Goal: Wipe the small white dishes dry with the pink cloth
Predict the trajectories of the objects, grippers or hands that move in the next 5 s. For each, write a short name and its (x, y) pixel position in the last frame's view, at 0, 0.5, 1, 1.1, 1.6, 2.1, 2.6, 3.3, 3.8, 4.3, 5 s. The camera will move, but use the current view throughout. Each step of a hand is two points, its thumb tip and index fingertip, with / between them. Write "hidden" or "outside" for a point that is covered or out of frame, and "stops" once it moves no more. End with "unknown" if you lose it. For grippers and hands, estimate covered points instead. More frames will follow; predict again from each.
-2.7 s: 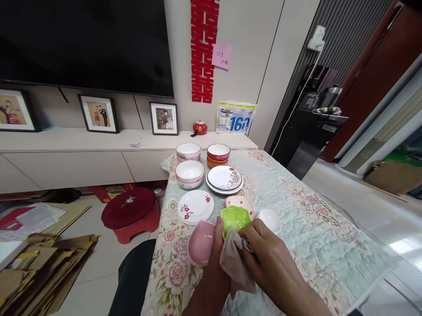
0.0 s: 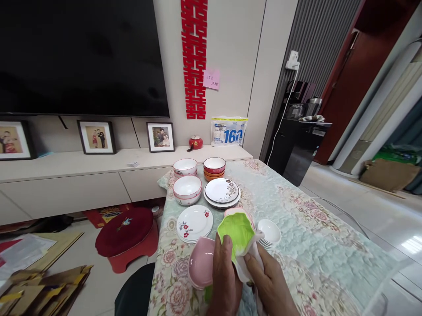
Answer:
green and white cabbage-shaped dish: hidden (237, 239) (236, 245) (240, 250) (242, 258) (241, 251) (245, 248) (251, 244) (255, 245) (236, 224) (244, 229)
pink cloth: (253, 256) (260, 289) (266, 229) (246, 220) (238, 231) (266, 246) (250, 241) (248, 222) (258, 216) (245, 233) (258, 237)
right hand: (244, 251)/(238, 254) (245, 245)/(233, 256) (266, 237)/(260, 239) (256, 229)/(254, 223) (243, 247)/(247, 259) (273, 258)/(266, 263) (260, 244)/(259, 243) (260, 226)/(249, 219) (261, 216)/(254, 211) (255, 251)/(246, 237) (257, 242)/(255, 239)

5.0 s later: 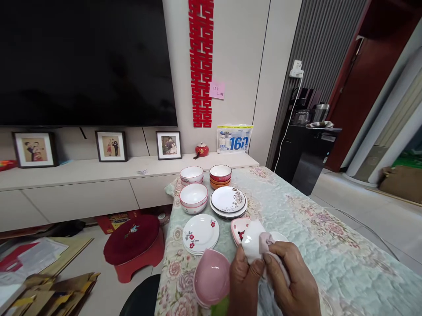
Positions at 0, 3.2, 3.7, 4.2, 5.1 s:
green and white cabbage-shaped dish: (253, 241) (250, 252) (255, 273) (264, 299) (259, 271)
pink cloth: (268, 250) hidden (253, 254) (249, 252) (279, 275)
left hand: (262, 257)/(255, 237) (238, 246)/(252, 238) (241, 246)/(258, 240) (252, 250)/(276, 262) (252, 257)/(249, 229)

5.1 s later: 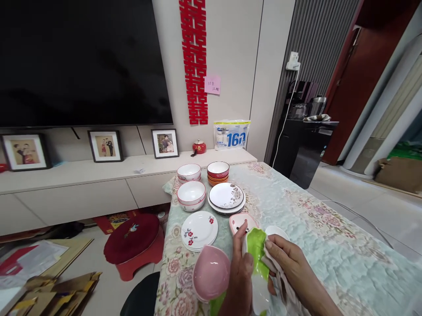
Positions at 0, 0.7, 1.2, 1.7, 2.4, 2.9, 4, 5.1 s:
green and white cabbage-shaped dish: (257, 265) (250, 262) (245, 260) (251, 263) (249, 254) (286, 253) (357, 239) (355, 239)
pink cloth: (277, 268) hidden hidden (252, 241) outside outside (406, 281) (293, 259)

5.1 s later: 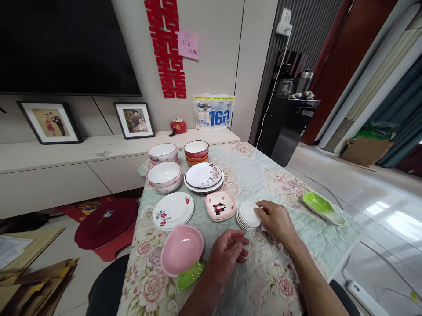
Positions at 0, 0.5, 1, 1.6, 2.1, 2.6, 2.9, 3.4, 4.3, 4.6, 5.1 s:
pink cloth: (265, 228) (253, 225) (238, 226) (240, 236) (238, 229) (243, 228) (243, 232) (240, 218) (237, 229) (247, 241) (243, 237)
small white dish: (249, 213) (237, 236) (230, 231) (227, 221) (231, 228) (231, 225) (227, 222) (227, 222) (231, 231) (228, 222) (226, 224)
left hand: (246, 240)/(246, 237) (227, 217)/(243, 215) (230, 219)/(240, 211) (229, 225)/(230, 208) (230, 226)/(241, 217) (235, 230)/(239, 212) (237, 233)/(232, 210) (235, 232)/(231, 210) (229, 224)/(239, 217) (237, 233)/(232, 209) (231, 228)/(231, 208)
right hand: (258, 208)/(254, 211) (248, 217)/(245, 220) (239, 217)/(236, 217) (234, 229)/(230, 232) (240, 220)/(233, 222) (241, 222)/(236, 224) (239, 227)/(236, 231) (240, 217)/(238, 213) (240, 223)/(234, 223) (239, 229)/(234, 231) (237, 236)/(229, 235)

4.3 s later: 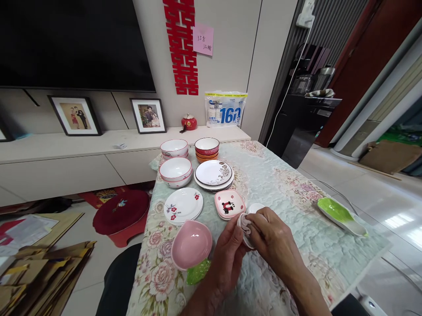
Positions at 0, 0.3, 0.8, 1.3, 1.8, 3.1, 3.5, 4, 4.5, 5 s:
pink cloth: (247, 229) (258, 243) (254, 239) (248, 224) (261, 232) (256, 225) (252, 228) (268, 247) (273, 231) (246, 237)
small white dish: (245, 232) (242, 223) (242, 224) (244, 233) (250, 228) (246, 225) (241, 227) (245, 241) (251, 225) (251, 228)
left hand: (240, 224)/(250, 218) (248, 234)/(243, 209) (243, 228)/(242, 208) (241, 225)/(251, 214) (254, 243)/(252, 213) (245, 236)/(246, 215) (243, 235)/(243, 214) (248, 232)/(252, 231) (251, 231)/(254, 225) (251, 242)/(256, 250)
right hand: (251, 224)/(244, 224) (249, 230)/(244, 232) (248, 236)/(239, 235) (252, 223)/(245, 213) (259, 224)/(250, 218) (255, 224)/(248, 217) (252, 228)/(246, 225) (267, 242)/(250, 219) (267, 224)/(260, 216) (250, 239)/(237, 225)

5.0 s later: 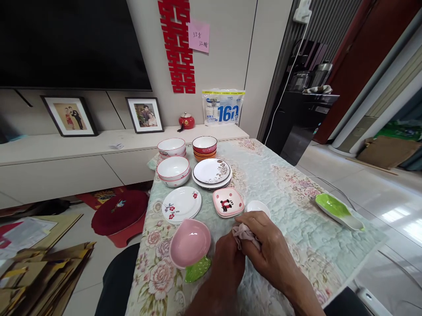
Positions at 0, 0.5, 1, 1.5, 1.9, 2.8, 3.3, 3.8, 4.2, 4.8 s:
pink cloth: (244, 234) (270, 231) (253, 230) (244, 228) (244, 228) (243, 236) (264, 233) (251, 230) (246, 224) (265, 231)
small white dish: (249, 226) (250, 229) (243, 227) (237, 224) (237, 224) (242, 224) (246, 225) (238, 222) (236, 218) (247, 224)
left hand: (249, 240)/(254, 247) (256, 240)/(250, 243) (257, 242)/(251, 236) (250, 229)/(249, 224) (249, 228)/(248, 221) (256, 239)/(259, 241) (248, 232)/(247, 228) (246, 227)/(246, 220) (244, 225)/(241, 218) (247, 231)/(246, 230)
right hand: (248, 236)/(234, 222) (262, 215)/(255, 211) (257, 229)/(244, 217) (251, 230)/(235, 214) (252, 229)/(238, 209) (248, 234)/(234, 223) (258, 215)/(251, 209) (250, 226)/(238, 211) (246, 221)/(240, 206) (258, 212)/(249, 206)

